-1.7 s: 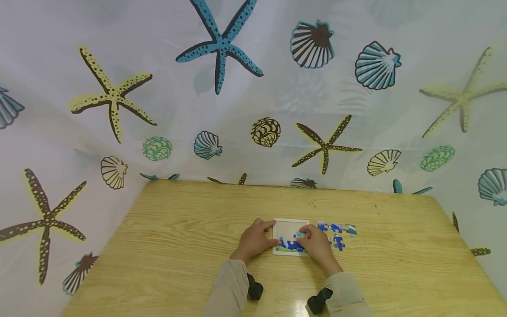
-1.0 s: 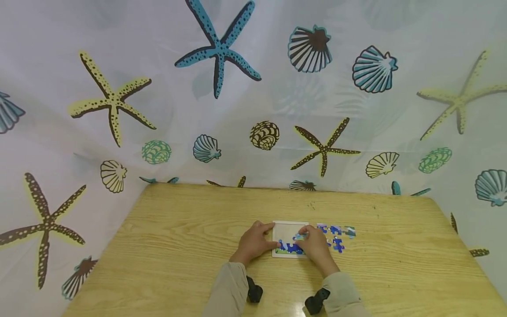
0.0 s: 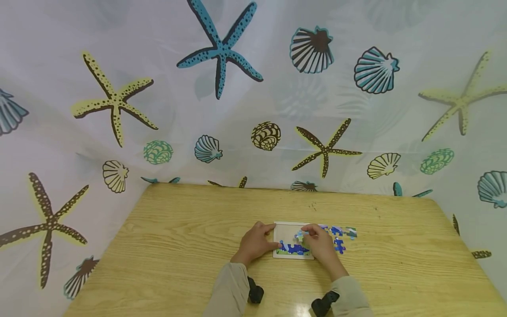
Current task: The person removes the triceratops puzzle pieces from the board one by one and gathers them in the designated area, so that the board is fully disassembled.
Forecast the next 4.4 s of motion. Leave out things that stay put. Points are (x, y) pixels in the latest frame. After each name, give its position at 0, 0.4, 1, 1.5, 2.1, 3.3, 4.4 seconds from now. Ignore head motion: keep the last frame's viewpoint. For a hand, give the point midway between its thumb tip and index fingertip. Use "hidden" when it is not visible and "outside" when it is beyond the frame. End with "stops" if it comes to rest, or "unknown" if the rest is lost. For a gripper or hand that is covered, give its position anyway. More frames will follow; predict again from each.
light blue and green puzzle piece: (300, 238) (319, 234) (347, 238) (351, 243) stops
right hand: (284, 224) (300, 223) (328, 228) (331, 232) (333, 231) (289, 227) (266, 237)

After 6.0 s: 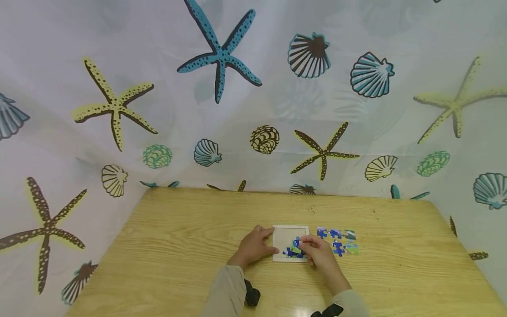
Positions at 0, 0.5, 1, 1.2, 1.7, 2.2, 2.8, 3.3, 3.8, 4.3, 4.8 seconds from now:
blue corner puzzle piece with green edge: (296, 246) (324, 259) stops
right hand: (281, 233) (305, 244) (307, 248) (308, 247) (308, 246) (304, 240) (281, 237) (272, 241) stops

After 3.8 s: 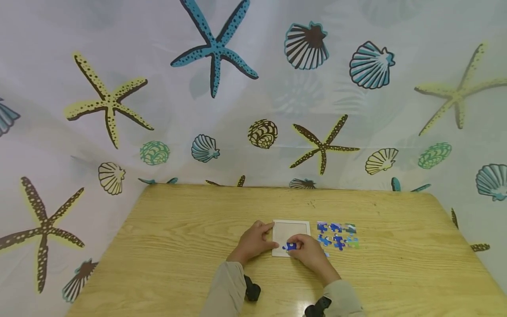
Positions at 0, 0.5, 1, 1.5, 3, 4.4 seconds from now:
dark blue puzzle piece: (291, 247) (291, 247) (291, 246) (291, 245) (340, 257) (343, 258)
right hand: (271, 237) (272, 238) (273, 237) (276, 231) (322, 242) (284, 235)

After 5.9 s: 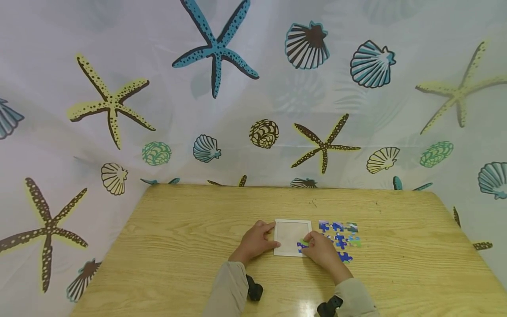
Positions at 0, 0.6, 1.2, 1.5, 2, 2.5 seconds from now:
blue and lime corner puzzle piece: (303, 246) (303, 246) (305, 244) (321, 244) (355, 249) (361, 256)
right hand: (285, 237) (285, 236) (289, 232) (303, 231) (334, 235) (340, 242)

